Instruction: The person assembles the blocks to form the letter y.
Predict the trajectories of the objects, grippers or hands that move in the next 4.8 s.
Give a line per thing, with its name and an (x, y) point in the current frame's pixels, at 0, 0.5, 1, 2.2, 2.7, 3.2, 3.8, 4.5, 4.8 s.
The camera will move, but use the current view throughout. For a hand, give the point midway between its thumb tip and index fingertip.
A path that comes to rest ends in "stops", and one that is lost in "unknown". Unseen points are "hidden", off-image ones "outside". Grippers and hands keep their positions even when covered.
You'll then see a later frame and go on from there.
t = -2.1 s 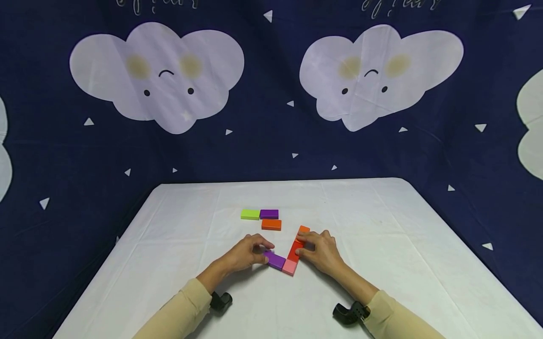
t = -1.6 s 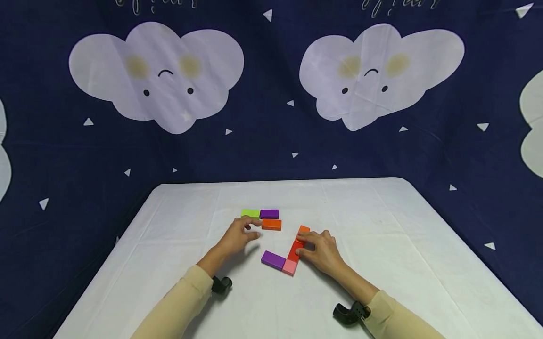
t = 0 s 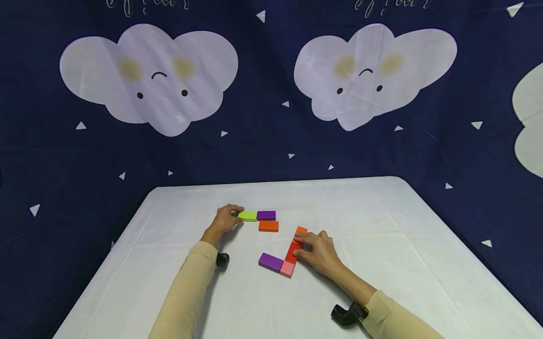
lime green block: (248, 216) (248, 216) (245, 217) (245, 218) (249, 226) (250, 234) (249, 246) (249, 253) (249, 254)
left hand: (243, 215) (243, 216) (240, 217) (240, 219) (243, 226) (245, 233) (243, 245) (244, 251) (244, 253)

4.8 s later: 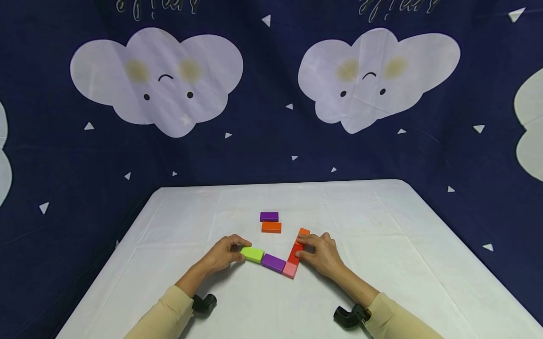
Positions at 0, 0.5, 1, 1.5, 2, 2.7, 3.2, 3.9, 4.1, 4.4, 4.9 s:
left hand: (247, 253) (248, 254) (248, 255) (248, 254) (248, 255) (254, 237) (261, 226) (267, 228) (269, 231) (273, 230) (277, 229)

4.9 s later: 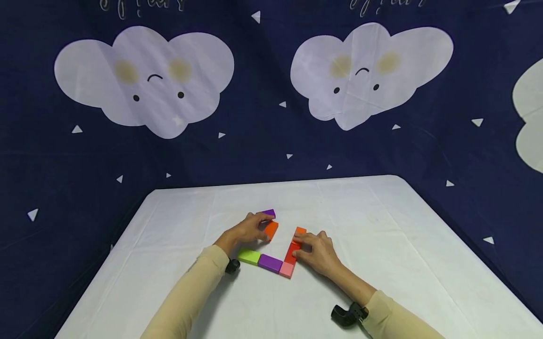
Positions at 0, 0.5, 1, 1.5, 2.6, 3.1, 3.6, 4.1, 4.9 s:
orange block: (270, 231) (268, 232) (268, 232) (262, 226) (269, 258) (276, 278) (277, 290) stops
left hand: (273, 229) (272, 232) (270, 232) (264, 227) (272, 258) (280, 278) (281, 291) stops

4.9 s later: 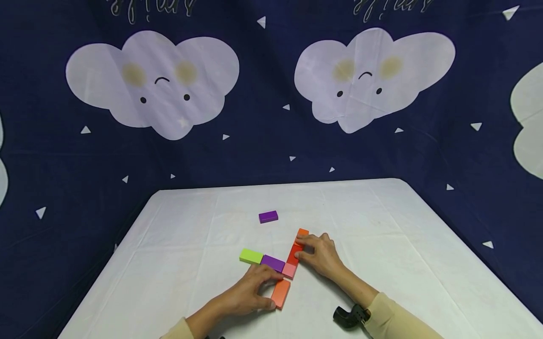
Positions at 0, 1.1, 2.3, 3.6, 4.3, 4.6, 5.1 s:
left hand: (280, 293) (282, 289) (278, 274) (262, 214) (266, 221) (269, 220) (273, 218)

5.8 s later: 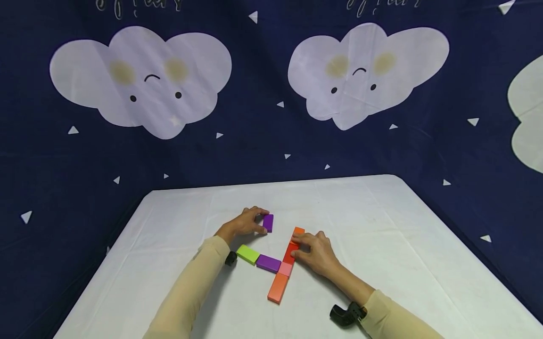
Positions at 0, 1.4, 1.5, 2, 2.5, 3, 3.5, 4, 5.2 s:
purple block: (268, 223) (266, 246) (266, 253) (266, 288) (266, 312) (263, 318) (262, 323) (264, 321) (266, 315)
left hand: (269, 223) (267, 244) (267, 251) (267, 289) (267, 312) (265, 319) (263, 325) (260, 321) (252, 280)

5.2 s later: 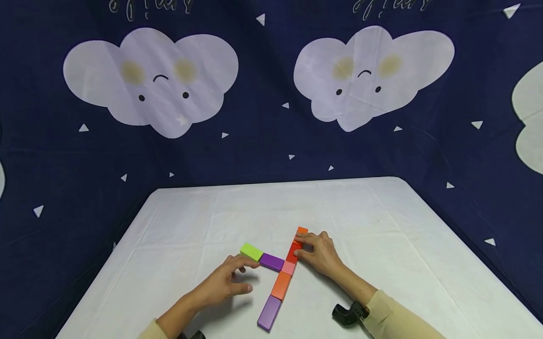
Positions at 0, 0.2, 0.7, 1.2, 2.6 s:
left hand: (256, 278) (249, 259) (245, 245) (248, 248) (248, 250)

